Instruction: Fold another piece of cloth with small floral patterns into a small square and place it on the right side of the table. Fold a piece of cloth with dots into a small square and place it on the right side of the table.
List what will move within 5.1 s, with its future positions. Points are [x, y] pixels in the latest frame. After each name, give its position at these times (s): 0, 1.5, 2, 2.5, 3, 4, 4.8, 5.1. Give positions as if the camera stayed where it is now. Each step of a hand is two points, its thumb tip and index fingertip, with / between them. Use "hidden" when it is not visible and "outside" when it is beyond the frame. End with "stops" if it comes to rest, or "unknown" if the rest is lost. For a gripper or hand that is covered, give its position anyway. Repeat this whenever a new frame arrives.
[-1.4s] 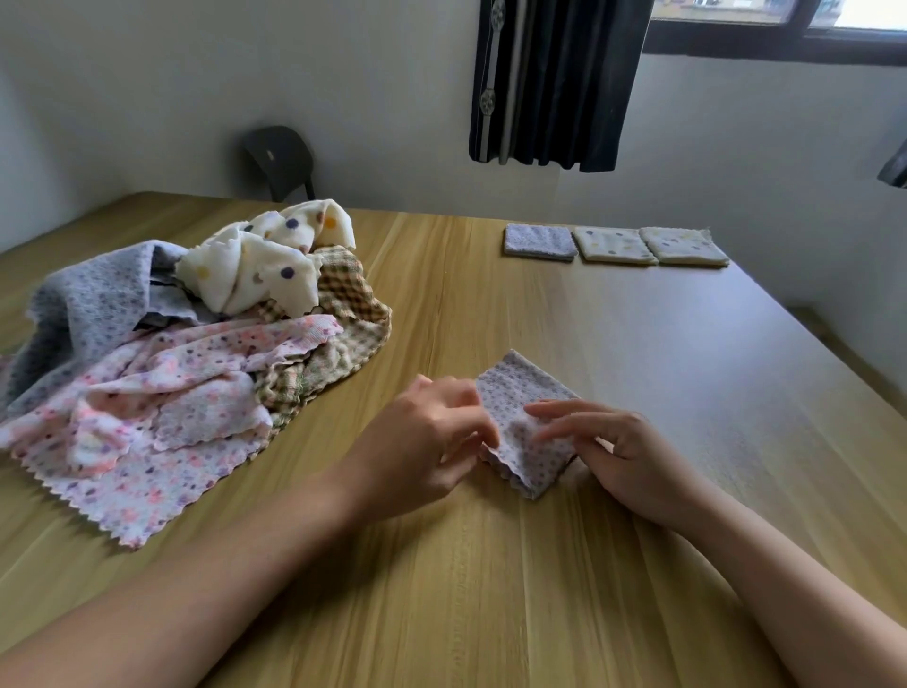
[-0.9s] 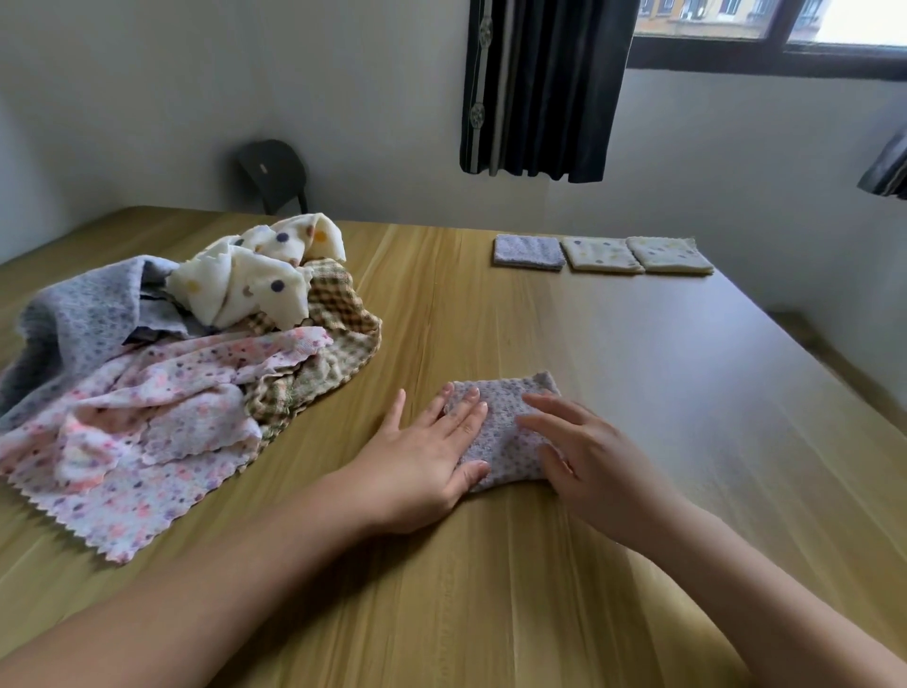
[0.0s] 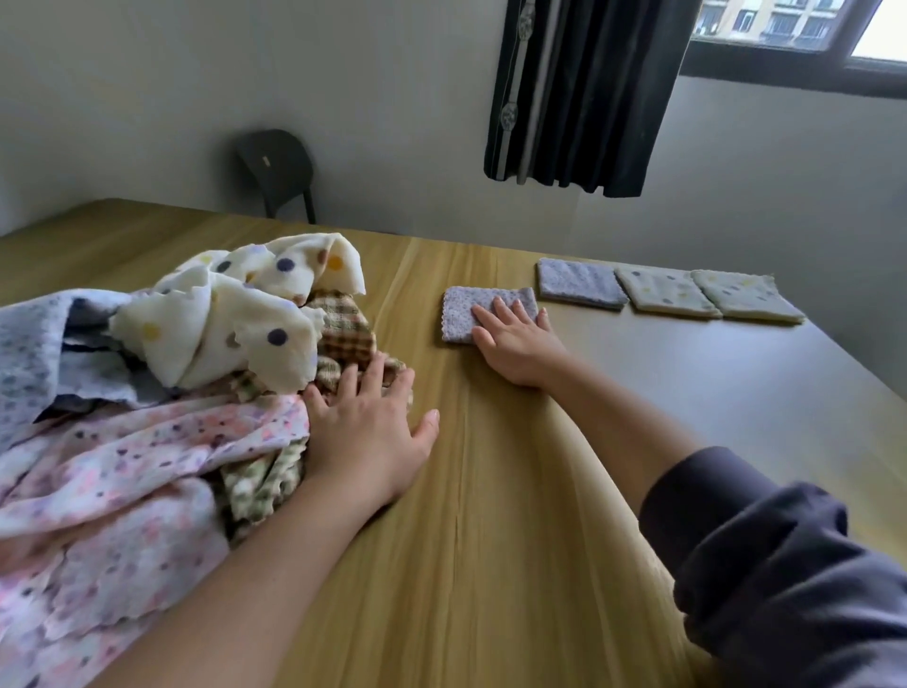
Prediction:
lilac floral cloth: [489, 314] [497, 273] stops
cream polka-dot cloth: [220, 333] [197, 321] [376, 471] [604, 605] [575, 657] [645, 560] [618, 529] [592, 491]
left hand: [433, 403]/[410, 357] [282, 363]/[269, 315] [538, 469]/[489, 484] [581, 534]/[580, 535] [476, 482]/[499, 484] [420, 460]/[420, 401] [556, 612]/[549, 534] [454, 519]/[494, 492]
right hand: [477, 325]/[475, 304] [482, 432]/[464, 397] [573, 554]/[565, 482] [662, 516]/[656, 504] [576, 594]/[630, 638] [756, 488]/[765, 422] [667, 642]/[640, 579] [699, 588]/[658, 569]

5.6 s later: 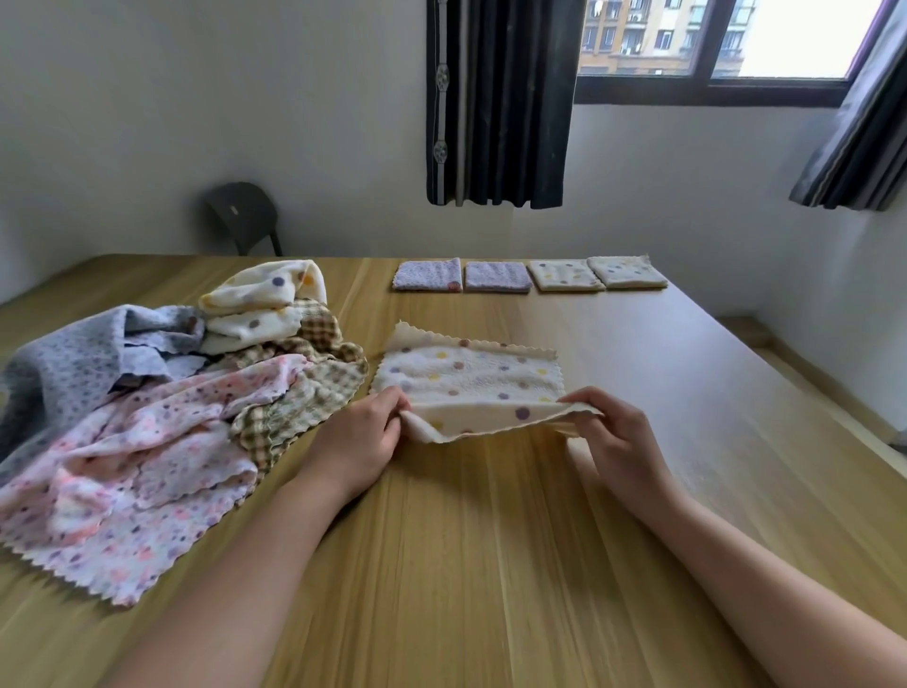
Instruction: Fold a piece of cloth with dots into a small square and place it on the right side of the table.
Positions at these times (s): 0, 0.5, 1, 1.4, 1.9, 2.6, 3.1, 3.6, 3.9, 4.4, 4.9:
cream polka-dot cloth: [471, 387] [482, 394] [480, 404] [476, 402] [460, 393] [467, 395] [456, 401] [472, 433] stops
left hand: [397, 415]/[408, 407] [386, 430]/[414, 406] [401, 411]/[404, 410] [394, 357]/[395, 373] [380, 351]/[379, 377] [424, 375]/[424, 352] [443, 392]/[417, 359] [419, 391]/[409, 383] [429, 438]/[437, 434] [464, 482]/[450, 475] [447, 443]/[443, 452]
right hand: [570, 409]/[553, 409] [584, 401]/[561, 411] [589, 396]/[568, 401] [567, 370]/[546, 377] [543, 357]/[544, 378] [536, 358]/[536, 370] [516, 370]/[516, 341] [538, 395]/[521, 372] [528, 423]/[500, 410] [539, 440]/[490, 429] [512, 493]/[471, 431]

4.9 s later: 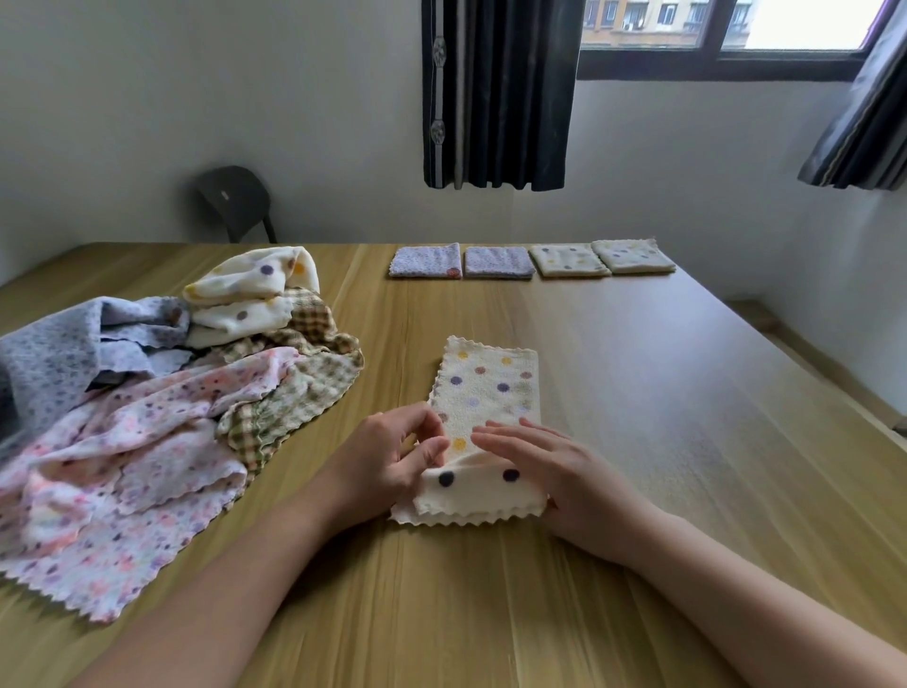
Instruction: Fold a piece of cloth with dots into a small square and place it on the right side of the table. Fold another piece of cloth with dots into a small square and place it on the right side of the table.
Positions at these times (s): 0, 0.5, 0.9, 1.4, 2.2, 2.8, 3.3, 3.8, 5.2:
cream polka-dot cloth: [482, 430] [489, 419] [494, 409] [480, 396] [484, 399] [493, 403] [532, 375] [663, 314] [673, 292]
left hand: [449, 441]/[444, 452] [425, 462]/[456, 420] [463, 382]/[460, 408] [427, 388]/[427, 390] [502, 397]/[482, 348] [426, 375]/[410, 341] [455, 383]/[436, 346] [544, 361]/[511, 330] [501, 375]/[494, 346]
right hand: [518, 492]/[474, 429] [532, 447]/[500, 429] [529, 376]/[520, 391] [506, 378]/[516, 391] [545, 349]/[535, 345] [510, 384]/[503, 368] [514, 385]/[507, 357] [638, 312]/[644, 299] [582, 364]/[577, 338]

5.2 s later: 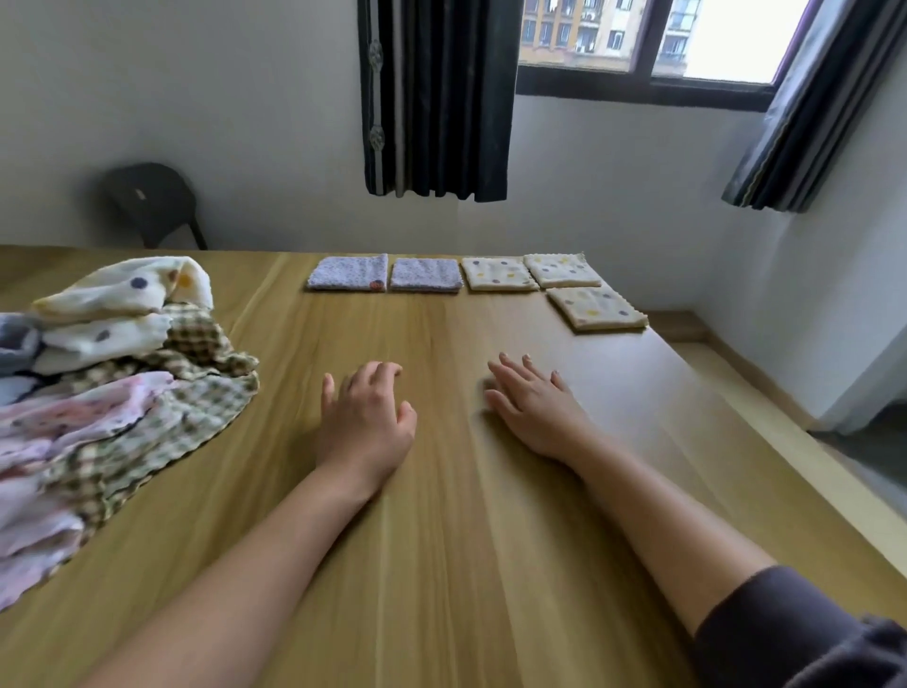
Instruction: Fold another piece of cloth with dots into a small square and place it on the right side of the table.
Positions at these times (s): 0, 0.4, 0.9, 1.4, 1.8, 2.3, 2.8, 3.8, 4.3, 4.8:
cream polka-dot cloth: [125, 288] [125, 288] [101, 294] [282, 332] [392, 423] [398, 424] [398, 425] [386, 472] [342, 527] [364, 492]
left hand: [402, 401]/[397, 369] [143, 409]/[139, 376] [135, 421]/[132, 408] [180, 388]/[167, 370] [392, 447]/[395, 440] [406, 465]/[405, 456] [413, 484]/[416, 472] [294, 482]/[296, 451] [268, 412]/[286, 414] [342, 466]/[348, 441]
right hand: [489, 387]/[489, 358] [265, 390]/[273, 366] [142, 266]/[144, 273] [341, 306]/[331, 313] [435, 416]/[421, 426] [439, 415]/[422, 423] [441, 414]/[424, 422] [444, 481]/[441, 462] [471, 394]/[464, 401] [419, 454]/[410, 452]

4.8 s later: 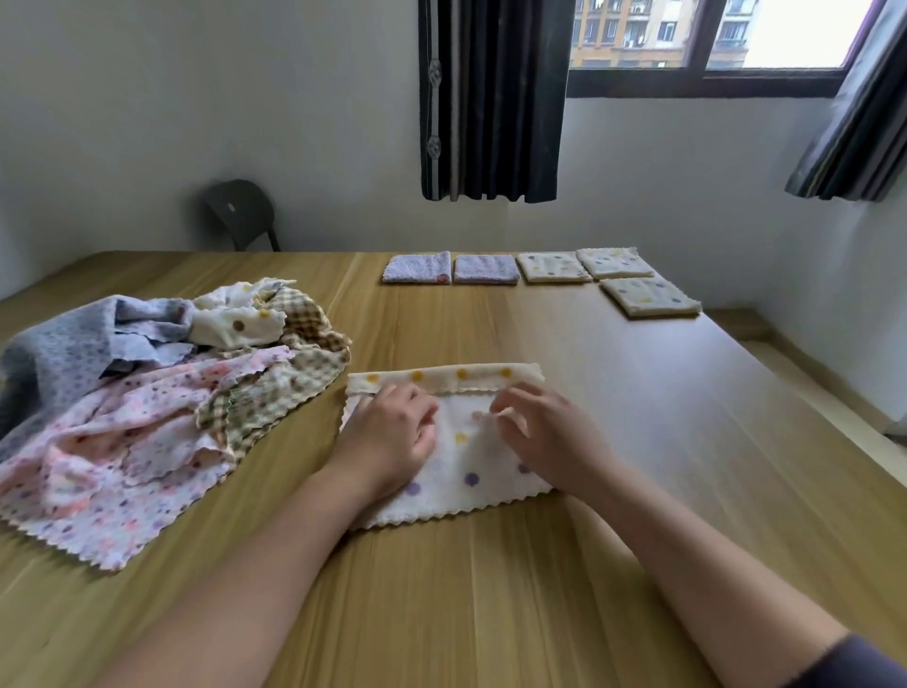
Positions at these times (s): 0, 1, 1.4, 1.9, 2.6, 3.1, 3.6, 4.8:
cream polka-dot cloth: [453, 441] [447, 433] [442, 431] [438, 406] [440, 392] [443, 403] [444, 406] [452, 405]
left hand: [439, 416]/[439, 400] [426, 412]/[427, 366] [417, 411]/[418, 410] [406, 457]/[400, 454] [349, 401]/[361, 401] [356, 403]/[358, 416] [359, 371]/[351, 382] [433, 407]/[424, 370]
right hand: [501, 408]/[492, 408] [477, 385]/[480, 353] [480, 415]/[474, 408] [485, 479]/[492, 444] [529, 430]/[518, 418] [553, 402]/[558, 408] [528, 350]/[519, 352] [500, 390]/[504, 362]

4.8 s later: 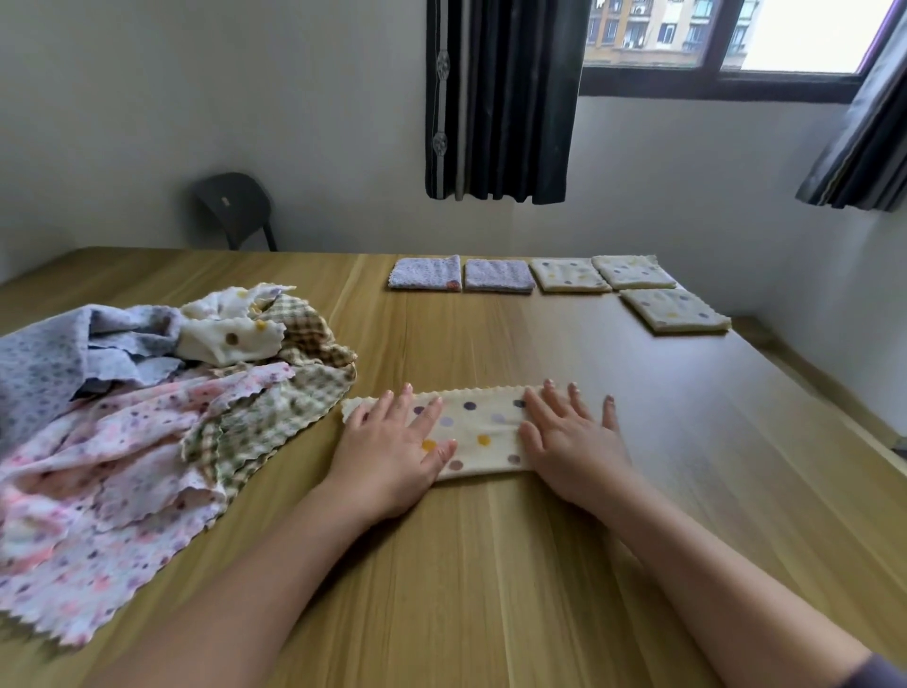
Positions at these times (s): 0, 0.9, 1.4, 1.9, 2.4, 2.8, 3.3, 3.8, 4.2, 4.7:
cream polka-dot cloth: [471, 433] [492, 433] [498, 437] [487, 420] [486, 414] [496, 414] [498, 420] [489, 419] [478, 416] [484, 411]
left hand: [450, 436]/[439, 391] [466, 465]/[456, 472] [453, 485]/[468, 458] [444, 383]/[439, 415] [427, 384]/[423, 390] [490, 385]/[481, 364] [506, 415]/[488, 372] [467, 393]/[458, 359] [424, 427]/[429, 436] [464, 442]/[466, 440]
right hand: [525, 417]/[526, 383] [536, 508]/[509, 442] [541, 460]/[518, 457] [521, 382]/[513, 397] [523, 391]/[535, 397] [516, 391]/[531, 398] [526, 387]/[527, 427] [528, 379]/[509, 367] [474, 417]/[481, 374] [486, 412]/[481, 375]

